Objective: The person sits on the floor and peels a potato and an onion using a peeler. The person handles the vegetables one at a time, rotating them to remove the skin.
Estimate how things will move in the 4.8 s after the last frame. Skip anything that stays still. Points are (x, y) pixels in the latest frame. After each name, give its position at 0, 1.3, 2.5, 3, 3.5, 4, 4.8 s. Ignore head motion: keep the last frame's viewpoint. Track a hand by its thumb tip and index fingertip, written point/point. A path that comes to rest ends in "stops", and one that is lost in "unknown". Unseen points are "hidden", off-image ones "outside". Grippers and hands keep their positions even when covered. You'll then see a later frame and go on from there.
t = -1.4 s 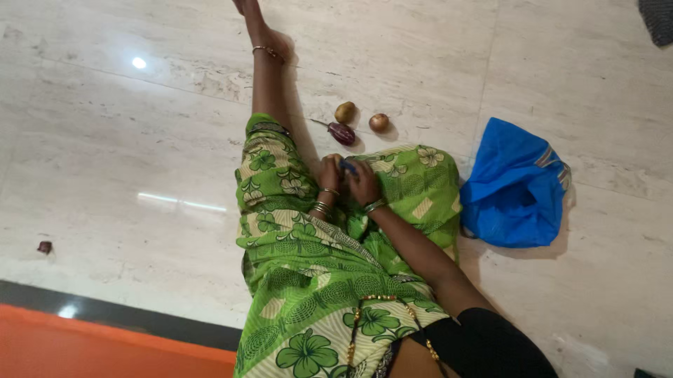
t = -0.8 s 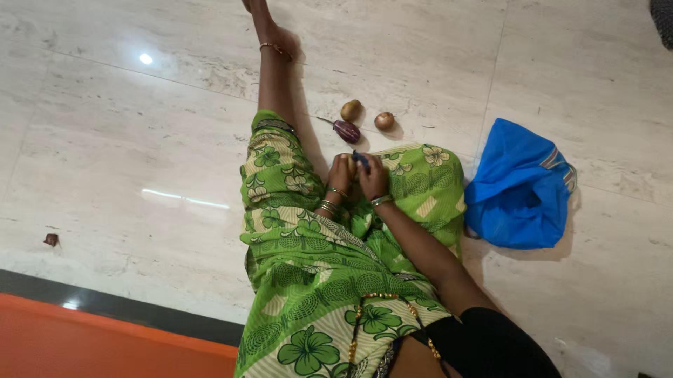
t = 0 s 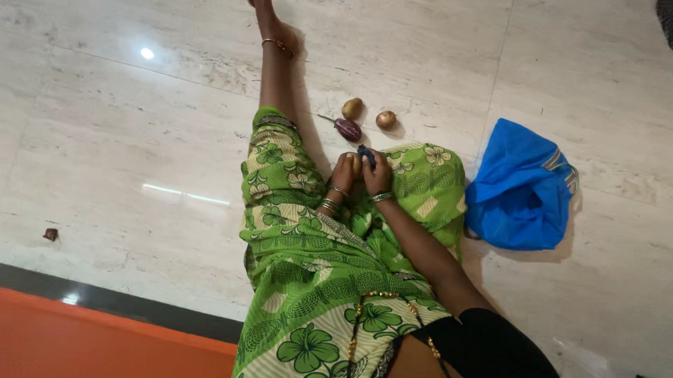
brown potato: (356, 163) (349, 160) (350, 161) (339, 157) (338, 156) (334, 158) (338, 166)
blue peeler: (366, 155) (358, 162) (360, 162) (349, 169) (346, 172) (342, 175) (349, 174)
left hand: (353, 152)/(352, 152) (340, 148)/(349, 150) (342, 148)/(350, 153) (334, 147)/(343, 149) (331, 147)/(340, 150) (324, 145)/(336, 152) (341, 153)/(345, 154)
right hand: (365, 156)/(368, 148) (358, 165)/(359, 154) (359, 164)/(361, 154) (353, 175)/(350, 161) (348, 179)/(345, 164) (342, 180)/(341, 165) (348, 177)/(350, 167)

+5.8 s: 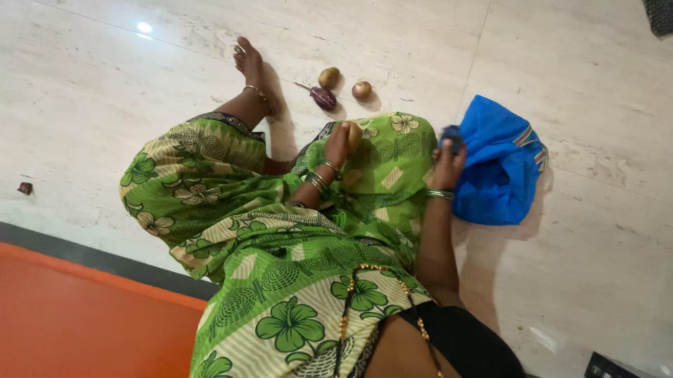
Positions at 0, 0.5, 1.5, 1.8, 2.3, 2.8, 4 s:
brown potato: (351, 135) (308, 128) (345, 146) (331, 128) (319, 114) (311, 118) (307, 123)
blue peeler: (452, 140) (573, 166) (501, 105) (399, 80) (337, 112) (320, 124) (315, 128)
left hand: (342, 131)/(351, 133) (290, 120)/(306, 114) (331, 135)/(345, 134) (315, 112)/(330, 112) (315, 99)/(318, 99) (304, 106)/(318, 115) (295, 113)/(307, 117)
right hand: (448, 140)/(451, 136) (573, 169)/(572, 166) (502, 112)/(501, 107) (399, 85)/(399, 76) (335, 117)/(338, 107) (321, 130)/(323, 121) (314, 133)/(313, 119)

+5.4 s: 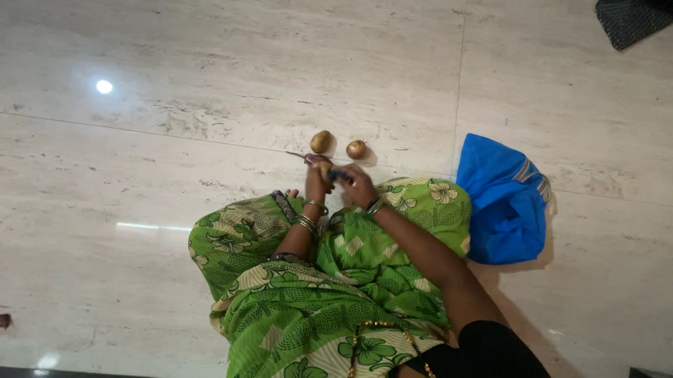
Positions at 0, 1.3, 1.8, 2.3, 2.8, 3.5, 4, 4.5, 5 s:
brown potato: (325, 171) (337, 174) (339, 174) (328, 172) (320, 170) (330, 173) (321, 170) (331, 172) (332, 171)
blue peeler: (339, 175) (348, 166) (350, 166) (340, 179) (335, 184) (343, 172) (339, 180) (344, 168) (346, 166)
left hand: (314, 164)/(324, 164) (331, 165)/(333, 165) (334, 165)/(337, 166) (322, 163)/(323, 163) (317, 160)/(318, 159) (325, 163)/(325, 161) (317, 159)/(318, 159) (325, 163)/(326, 164) (327, 163)/(328, 163)
right hand: (338, 180)/(335, 168) (347, 169)/(348, 158) (349, 170)/(349, 159) (343, 184)/(336, 169) (339, 189)/(332, 177) (341, 178)/(341, 166) (334, 186)/(336, 173) (344, 174)/(344, 163) (343, 171)/(345, 160)

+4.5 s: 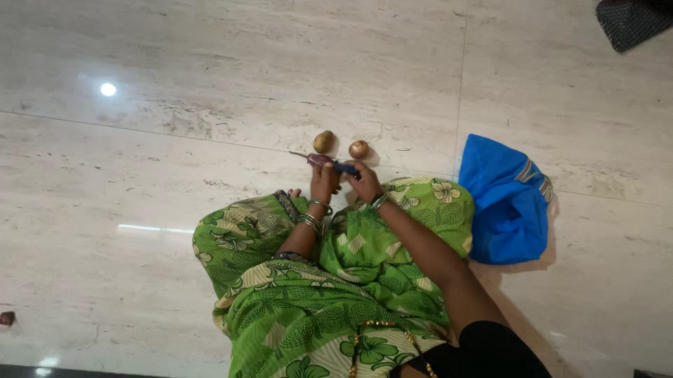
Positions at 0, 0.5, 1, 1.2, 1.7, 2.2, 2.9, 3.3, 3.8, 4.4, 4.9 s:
blue peeler: (346, 169) (348, 167) (338, 181) (348, 168) (349, 166) (345, 171) (352, 165) (352, 164) (344, 177) (350, 171) (357, 161)
left hand: (327, 165)/(327, 166) (328, 164)/(329, 165) (318, 160)/(319, 159) (329, 164)/(328, 163) (330, 163)/(331, 162) (326, 160)/(329, 159) (337, 164)/(337, 164) (335, 162)/(336, 163) (325, 157)/(325, 156) (331, 162)/(333, 161) (340, 166)/(341, 164)
right hand: (345, 175)/(345, 165) (345, 173)/(346, 162) (339, 188)/(334, 174) (346, 173)/(347, 161) (348, 171)/(348, 158) (343, 177)/(343, 165) (350, 171)/(351, 158) (350, 169)/(350, 159) (341, 184)/(339, 172) (347, 177)/(347, 166) (353, 165)/(355, 153)

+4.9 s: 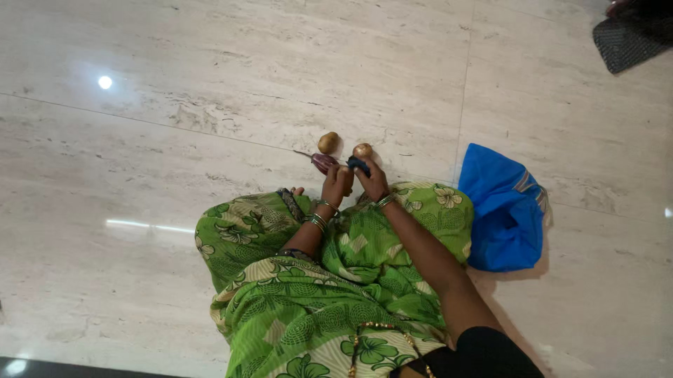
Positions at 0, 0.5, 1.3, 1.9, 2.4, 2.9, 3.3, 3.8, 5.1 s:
brown potato: (345, 174) (340, 173) (342, 172) (330, 168) (341, 172) (344, 172) (345, 172) (343, 172) (338, 172)
blue peeler: (359, 165) (355, 170) (356, 168) (346, 181) (355, 168) (357, 164) (358, 165) (357, 166) (353, 169)
left hand: (342, 168)/(343, 167) (337, 164)/(338, 164) (340, 166)/(342, 166) (328, 158)/(330, 158) (338, 163)/(339, 164) (341, 164)/(343, 165) (341, 166)/(342, 166) (342, 164)/(344, 166) (337, 164)/(339, 164)
right hand: (355, 169)/(357, 157) (353, 175)/(354, 162) (354, 173)/(356, 161) (343, 185)/(347, 179) (352, 172)/(354, 165) (354, 168)/(357, 156) (354, 167)/(359, 156) (353, 169)/(353, 161) (349, 174)/(351, 161)

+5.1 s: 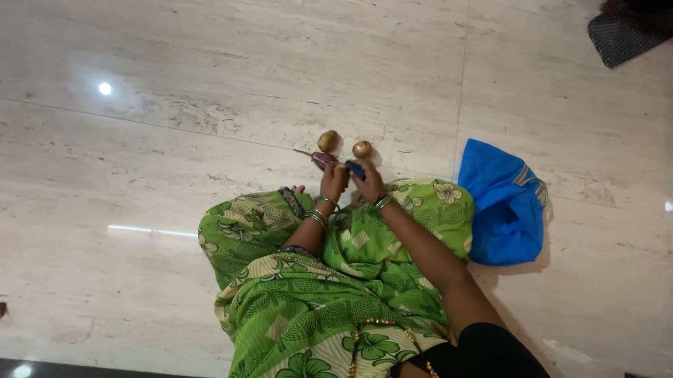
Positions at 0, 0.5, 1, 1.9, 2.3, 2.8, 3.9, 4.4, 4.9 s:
blue peeler: (355, 169) (345, 179) (347, 174) (346, 169) (342, 172) (351, 165) (347, 168) (351, 165) (345, 168)
right hand: (352, 173)/(354, 161) (342, 185)/(342, 174) (343, 179)/(344, 168) (342, 173)/(345, 159) (339, 176)/(342, 164) (345, 168)/(351, 156) (344, 172)/(346, 162) (347, 167)/(351, 157) (342, 174)/(343, 162)

